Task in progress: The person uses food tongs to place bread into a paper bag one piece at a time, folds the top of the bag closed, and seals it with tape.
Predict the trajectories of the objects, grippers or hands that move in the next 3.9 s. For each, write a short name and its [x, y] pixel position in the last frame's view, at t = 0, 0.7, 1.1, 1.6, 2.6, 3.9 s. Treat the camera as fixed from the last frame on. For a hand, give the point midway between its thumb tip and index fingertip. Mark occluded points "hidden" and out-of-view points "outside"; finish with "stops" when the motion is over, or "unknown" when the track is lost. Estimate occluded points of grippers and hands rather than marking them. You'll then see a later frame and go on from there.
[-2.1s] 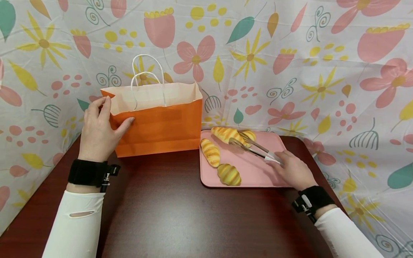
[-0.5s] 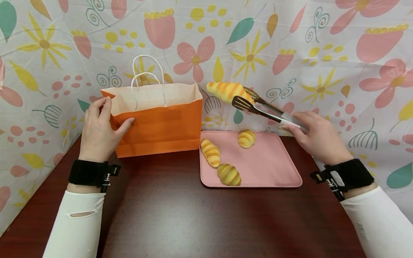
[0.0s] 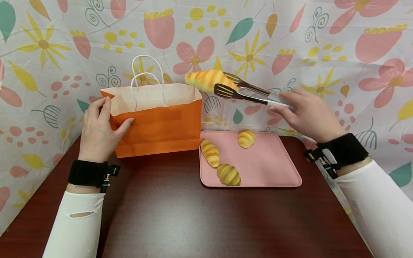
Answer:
metal food tongs with white grips: [254, 93] [226, 84] [212, 82] [195, 84] [164, 97] [176, 98]
large striped croissant: [208, 81] [181, 82] [169, 89] [158, 99] hidden hidden
right hand: [281, 106] [253, 89] [236, 81] [214, 79] [181, 94] [189, 96]

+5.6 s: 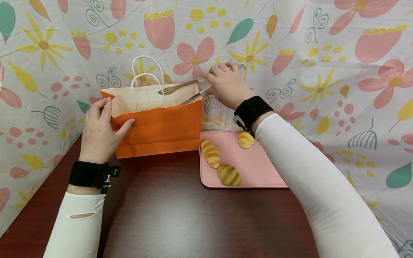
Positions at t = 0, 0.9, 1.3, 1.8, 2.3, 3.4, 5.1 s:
metal food tongs with white grips: [197, 88] [220, 83] [234, 91] [247, 105] [262, 129] [257, 154] [259, 155]
right hand: [209, 85] [239, 84] [254, 97] [268, 117] [276, 140] [269, 164] [272, 164]

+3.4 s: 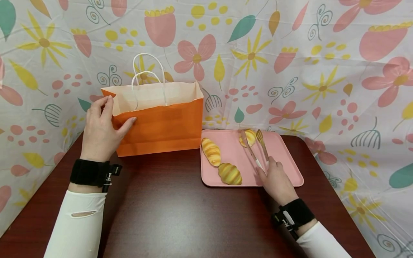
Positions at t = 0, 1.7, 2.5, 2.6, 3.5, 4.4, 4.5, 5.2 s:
metal food tongs with white grips: [258, 153] [260, 154] [262, 152] [262, 152] [266, 145] [255, 121] [251, 114] [228, 95]
small round yellow bun: [248, 138] [249, 138] [251, 137] [251, 137] [251, 128] [234, 103] [229, 95] [197, 83]
right hand: [270, 163] [273, 163] [276, 163] [276, 162] [279, 156] [272, 133] [269, 126] [251, 104]

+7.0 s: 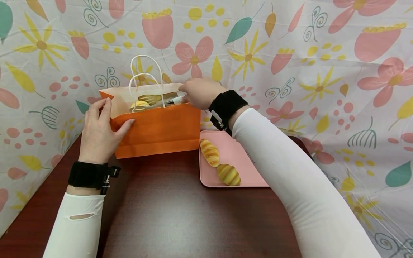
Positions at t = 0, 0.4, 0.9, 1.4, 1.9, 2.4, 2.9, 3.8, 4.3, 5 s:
metal food tongs with white grips: [165, 99] [161, 101] [158, 101] [156, 102] [158, 105] [164, 104] [170, 105] [187, 98] [201, 95] [228, 95]
small round yellow bun: [140, 108] [137, 110] [135, 111] [132, 112] [136, 110] [140, 109] stops
right hand: [187, 98] [182, 101] [178, 101] [176, 103] [177, 106] [187, 107] [193, 106] [213, 101] [230, 100] [253, 101]

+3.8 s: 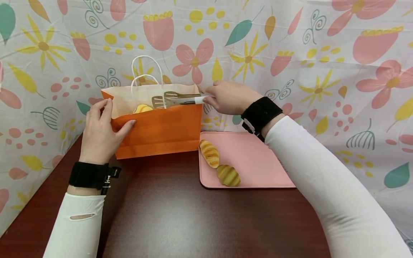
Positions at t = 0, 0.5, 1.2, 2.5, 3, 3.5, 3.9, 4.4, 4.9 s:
metal food tongs with white grips: [187, 99] [201, 96] [228, 96] [237, 151] [232, 154] [229, 158] stops
right hand: [214, 102] [230, 101] [253, 102] [258, 158] [254, 165] [250, 166] stops

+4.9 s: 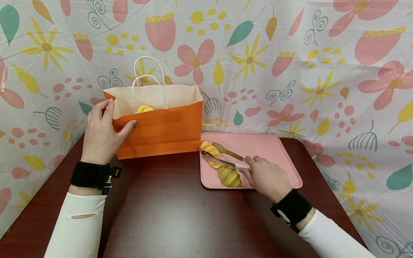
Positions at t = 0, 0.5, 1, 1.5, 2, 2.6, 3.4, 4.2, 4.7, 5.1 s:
metal food tongs with white grips: [230, 158] [232, 156] [237, 152] [243, 140] [249, 120] [251, 103] [228, 86] [209, 87] [205, 92] [205, 94]
oblong orange-striped bread roll: [211, 154] [213, 152] [216, 146] [221, 133] [226, 114] [224, 96] [198, 81] [177, 86] [176, 93] [176, 94]
right hand: [251, 167] [252, 165] [257, 160] [264, 148] [272, 129] [275, 111] [252, 94] [231, 88] [229, 94] [227, 96]

